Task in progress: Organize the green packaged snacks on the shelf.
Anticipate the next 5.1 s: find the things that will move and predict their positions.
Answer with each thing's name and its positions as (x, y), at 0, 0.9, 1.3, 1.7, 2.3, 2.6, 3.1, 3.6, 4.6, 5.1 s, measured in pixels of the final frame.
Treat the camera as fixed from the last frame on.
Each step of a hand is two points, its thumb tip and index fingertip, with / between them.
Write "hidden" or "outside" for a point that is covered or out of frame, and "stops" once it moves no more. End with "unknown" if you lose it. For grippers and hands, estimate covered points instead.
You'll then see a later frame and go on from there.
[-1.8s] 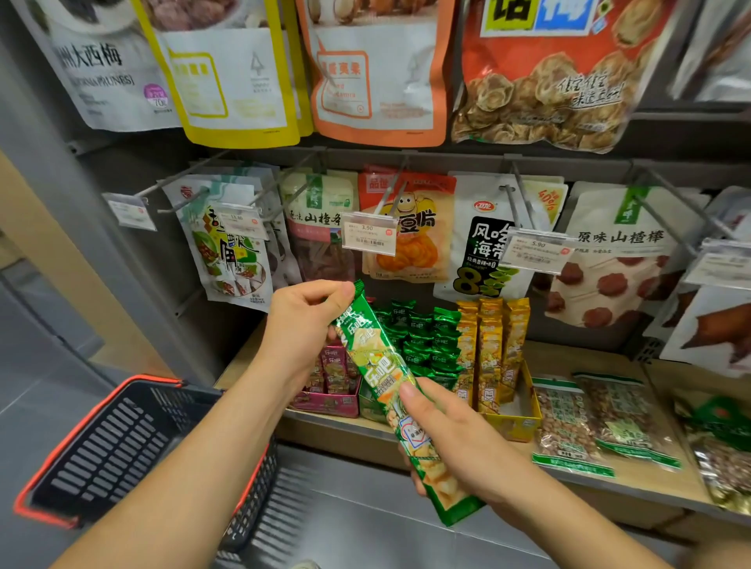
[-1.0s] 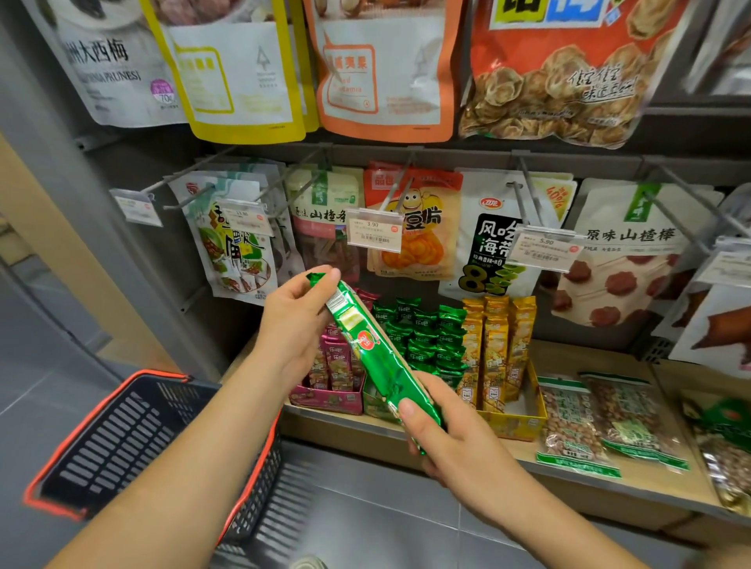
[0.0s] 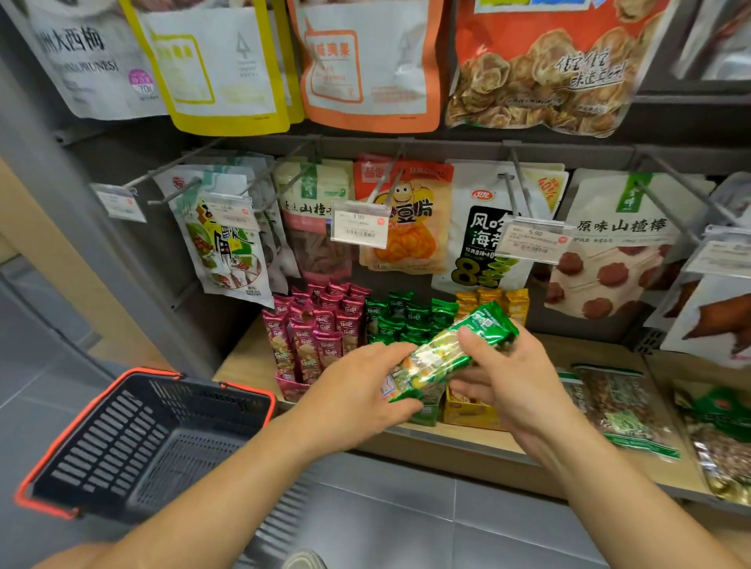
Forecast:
green snack stick pack: (444, 354) (436, 340) (415, 344) (428, 358) (395, 403) (325, 412) (339, 353) (351, 343) (345, 348) (368, 371)
left hand: (423, 403)/(424, 346) (353, 340)/(360, 322) (321, 320)/(329, 314) (383, 385)/(385, 333) (411, 372)/(412, 320) (349, 353)/(344, 338) (343, 340)/(349, 306) (330, 328)/(356, 306) (314, 329)/(343, 309) (347, 362)/(365, 335)
right hand: (456, 330)/(459, 322) (486, 344)/(497, 326) (499, 314)/(465, 321) (484, 310)/(454, 318) (396, 352)/(401, 345) (394, 369)/(393, 350) (387, 372)/(366, 337) (402, 377)/(386, 348) (391, 365)/(378, 332) (387, 370)/(391, 362)

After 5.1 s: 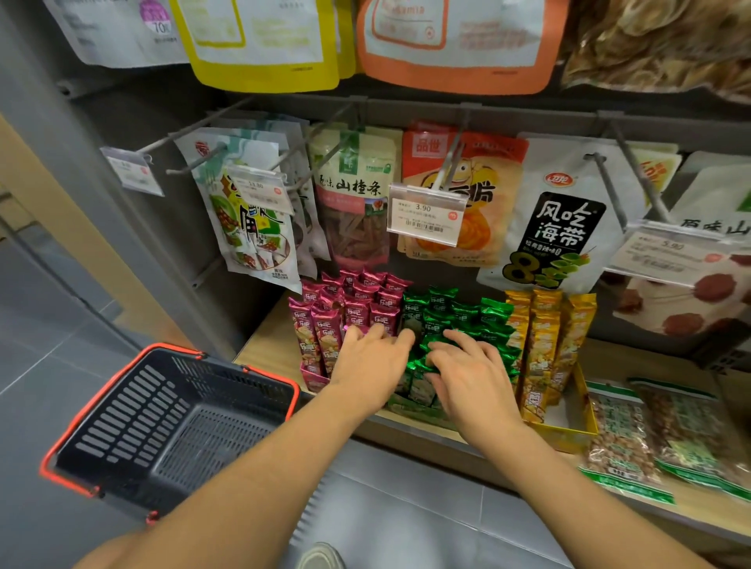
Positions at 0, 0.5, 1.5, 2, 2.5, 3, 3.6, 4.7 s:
green snack stick pack: (405, 378) hidden hidden hidden (415, 406) stops
green snack stick pack: hidden hidden (470, 422) (488, 406) (488, 430) (472, 397) (458, 376) (470, 364)
left hand: (381, 365)/(403, 336) (420, 366)/(406, 353) (477, 439)/(497, 423) (509, 390)/(505, 366) (423, 294)/(435, 306) (414, 306)/(398, 343) (371, 284)/(389, 303) (395, 340)/(392, 320)
right hand: (427, 379)/(432, 370) (436, 287)/(442, 270) (583, 347)/(590, 346) (515, 405)/(475, 349) (495, 420)/(470, 443) (501, 454)/(495, 438) (476, 455)/(484, 367) (592, 397)/(565, 351)

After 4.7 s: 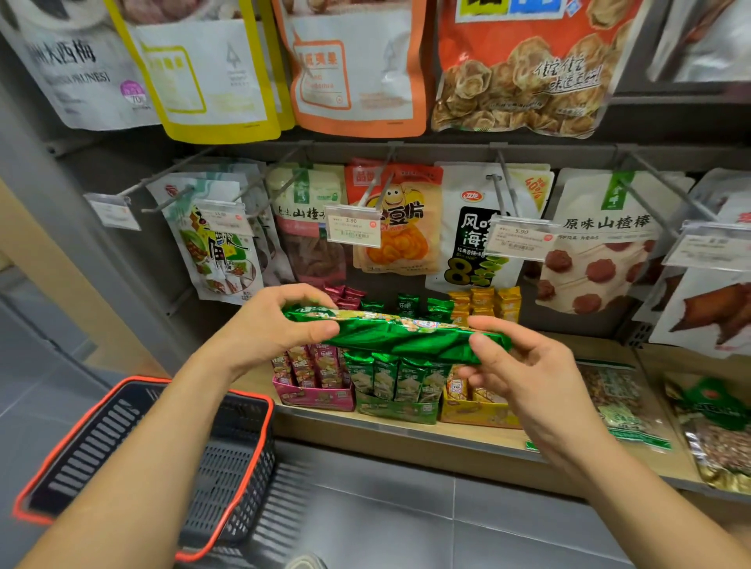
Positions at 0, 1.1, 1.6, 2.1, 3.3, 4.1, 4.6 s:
green snack stick pack: (397, 334) (421, 349) (448, 408) (422, 380) (364, 367) hidden hidden
left hand: (337, 322)/(338, 310) (421, 384)/(421, 347) (399, 335)/(397, 294) (338, 303)/(350, 321) (355, 365)/(367, 346) (341, 373)/(358, 355) (349, 377)/(360, 342)
right hand: (477, 341)/(466, 317) (438, 363)/(444, 316) (432, 361)/(411, 385) (449, 412)/(413, 372) (373, 305)/(357, 282) (370, 306)/(362, 300) (363, 309)/(367, 301)

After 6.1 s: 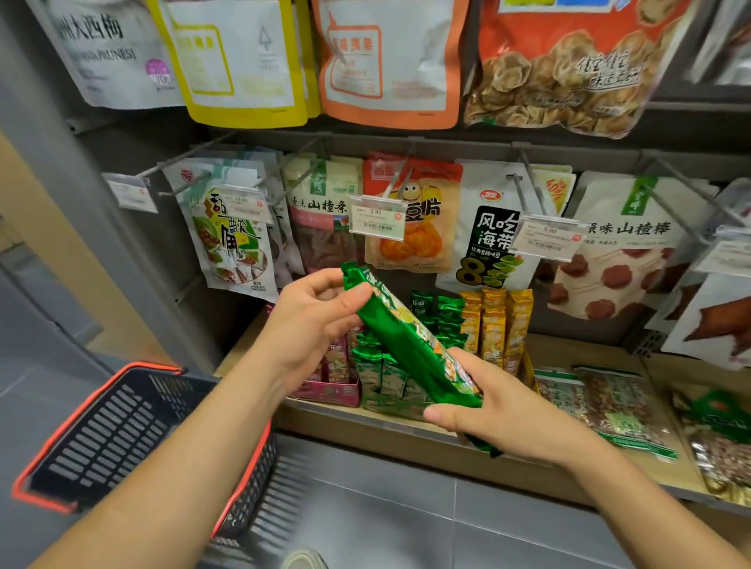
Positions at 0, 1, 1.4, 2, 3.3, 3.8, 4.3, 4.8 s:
green snack stick pack: (417, 350) (405, 343) (406, 338) (386, 337) (356, 303) (337, 276) (374, 316) hidden
left hand: (373, 292)/(369, 282) (344, 270)/(345, 286) (347, 262)/(359, 292) (299, 268)/(297, 303) (337, 268)/(329, 226) (337, 264)/(327, 226) (377, 308)/(385, 279) (384, 325)/(386, 319)
right hand: (422, 409)/(419, 348) (419, 396)/(428, 345) (444, 424)/(448, 351) (431, 391)/(444, 332) (428, 372)/(418, 356) (382, 311)/(384, 284) (389, 336)/(400, 317) (392, 344)/(399, 318)

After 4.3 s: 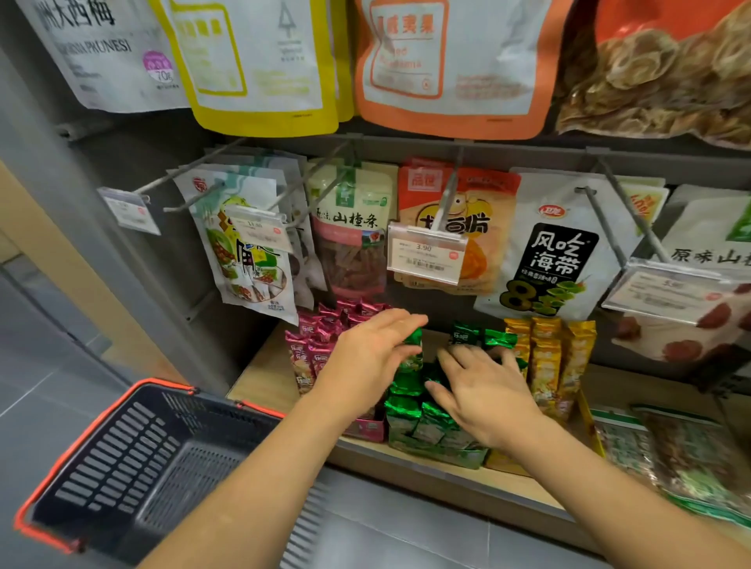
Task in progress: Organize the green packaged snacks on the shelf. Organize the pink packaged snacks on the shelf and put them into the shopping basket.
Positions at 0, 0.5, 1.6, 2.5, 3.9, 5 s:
pink snack stick pack: hidden hidden (360, 371) (315, 431) (290, 423) (289, 402)
left hand: (413, 348)/(424, 313) (418, 362)/(420, 352) (354, 333)/(366, 321) (239, 275)/(247, 314) (217, 341)/(237, 302) (251, 368)/(246, 349)
right hand: (426, 379)/(437, 352) (431, 396)/(436, 353) (417, 433)/(400, 402) (326, 452)/(297, 514) (320, 433)/(313, 465) (338, 517)/(353, 475)

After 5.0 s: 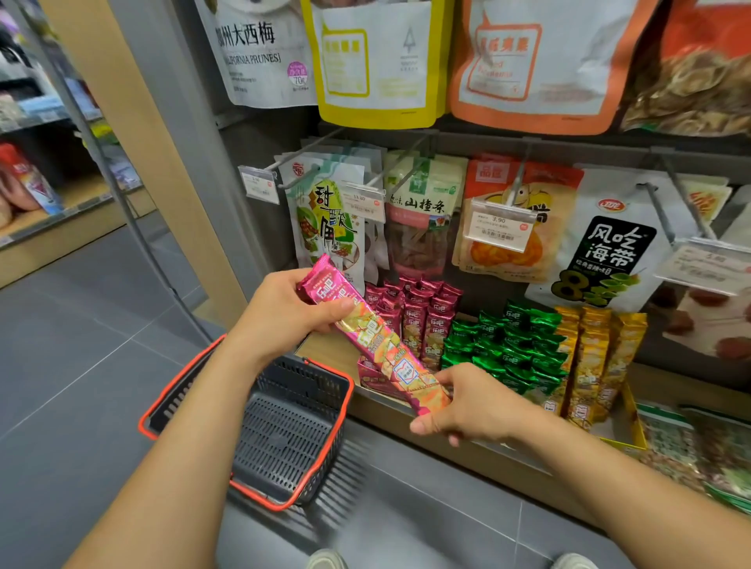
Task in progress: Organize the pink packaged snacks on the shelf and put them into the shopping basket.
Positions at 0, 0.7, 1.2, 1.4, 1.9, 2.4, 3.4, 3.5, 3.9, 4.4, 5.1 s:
pink snack stick pack: (375, 338) (411, 334) (440, 360) (438, 361) hidden hidden hidden hidden hidden hidden hidden
pink snack stick pack: hidden hidden hidden hidden (438, 307) (479, 293) (449, 375) (451, 378) (429, 360) (422, 345) (398, 325)
left hand: (356, 303)/(348, 293) (416, 329)/(418, 298) (437, 356)/(441, 332) (424, 357)/(442, 332) (440, 344)/(438, 338) (410, 330)/(433, 333) (424, 279)/(423, 289) (426, 284)/(422, 284) (368, 266)/(394, 270) (380, 255)/(392, 264) (361, 264)/(368, 282)
right hand: (408, 432)/(418, 407) (472, 360)/(447, 327) (451, 307)/(444, 300) (435, 306)/(438, 298) (441, 300)/(438, 298) (526, 287)/(518, 271) (443, 332)/(424, 376) (443, 335)/(426, 376) (411, 373)/(413, 351) (427, 366)/(416, 329) (443, 385)/(437, 322)

